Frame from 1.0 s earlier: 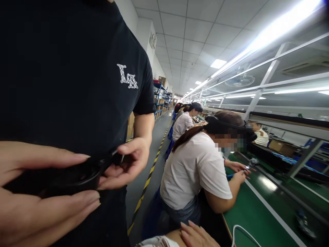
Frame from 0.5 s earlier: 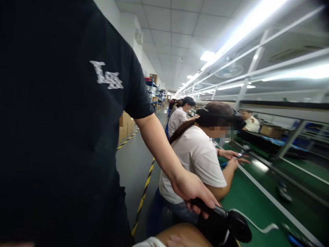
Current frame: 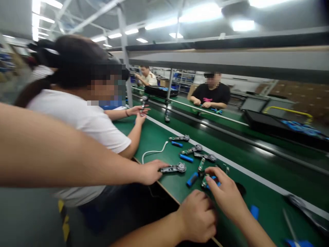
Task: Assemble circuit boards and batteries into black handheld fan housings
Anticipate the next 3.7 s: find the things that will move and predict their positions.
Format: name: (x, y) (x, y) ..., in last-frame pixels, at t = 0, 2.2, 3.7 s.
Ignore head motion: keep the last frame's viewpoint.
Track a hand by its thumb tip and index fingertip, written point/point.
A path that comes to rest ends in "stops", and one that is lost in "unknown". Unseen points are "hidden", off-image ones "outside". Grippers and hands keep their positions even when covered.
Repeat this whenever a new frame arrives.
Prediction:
black fan housing half with grey interior: (174, 168) hidden (233, 211)
slim metal screwdriver: (289, 226) (299, 223) (292, 224)
right hand: (208, 176)/(205, 175) outside outside

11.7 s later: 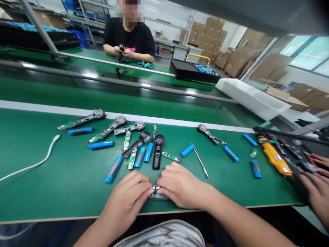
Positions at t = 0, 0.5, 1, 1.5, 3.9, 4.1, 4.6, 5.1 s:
black fan housing half with grey interior: (156, 196) (158, 196) (159, 199) (160, 199) (151, 181) (147, 183) (148, 183) (144, 188)
narrow green circuit board: (156, 189) (159, 189) (161, 192) (161, 193) (162, 184) (158, 188) (165, 190) (157, 194)
left hand: (149, 187)/(153, 193) (151, 188)/(155, 194) (155, 190)/(159, 195) (156, 190)/(157, 195) (139, 184)/(138, 169) (139, 183)/(140, 168) (140, 183)/(137, 162) (142, 187)/(141, 171)
right hand: (154, 193)/(161, 191) (159, 192)/(162, 192) (161, 193)/(164, 193) (161, 195)/(163, 195) (166, 184)/(163, 189) (166, 188)/(163, 194) (162, 193)/(158, 187) (157, 180)/(150, 186)

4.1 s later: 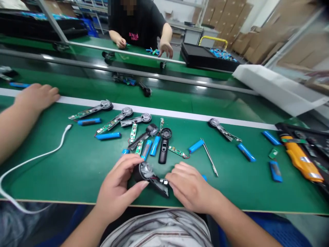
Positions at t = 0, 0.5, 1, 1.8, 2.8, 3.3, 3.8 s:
black fan housing half with grey interior: (153, 178) (155, 178) (148, 184) (144, 183) (147, 211) (151, 189) (152, 185)
narrow green circuit board: (164, 182) (171, 186) (163, 192) (167, 178) (173, 179) (179, 193) (179, 217)
blue cylindrical battery: (204, 178) (206, 177) hidden hidden hidden hidden (198, 217)
left hand: (145, 176)/(146, 162) (146, 176)/(143, 155) (148, 180)/(148, 165) (145, 172)/(145, 158) (154, 187)/(152, 200) (155, 195)/(161, 186) unknown
right hand: (173, 184)/(169, 188) (169, 190)/(164, 182) (163, 178)/(156, 181) (169, 181)/(170, 190) (180, 178)/(180, 186) (184, 197)/(175, 183) (180, 218)/(183, 221)

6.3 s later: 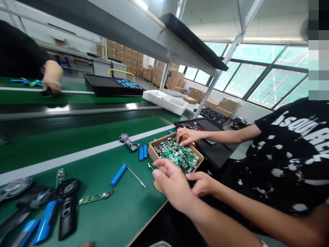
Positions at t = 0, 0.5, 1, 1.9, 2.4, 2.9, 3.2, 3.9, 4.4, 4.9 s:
narrow green circuit board: hidden hidden outside outside outside outside outside outside outside (83, 242)
right hand: (154, 168)/(154, 165) (170, 158)/(172, 161) outside outside outside outside outside outside outside (85, 239)/(84, 235)

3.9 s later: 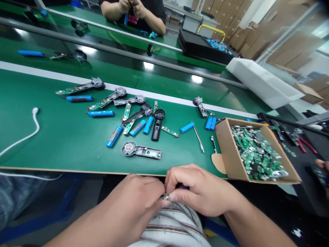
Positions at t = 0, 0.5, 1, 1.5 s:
narrow green circuit board: (166, 197) (163, 180) (166, 145) (151, 146)
blue cylindrical battery: (185, 187) (182, 174) (180, 165) hidden
left hand: (166, 197)/(161, 211) (163, 181)/(165, 193) (143, 150)/(144, 150) (140, 148)/(143, 155)
right hand: (165, 194)/(174, 203) (168, 181)/(169, 180) (168, 144)/(166, 142) (156, 143)/(150, 146)

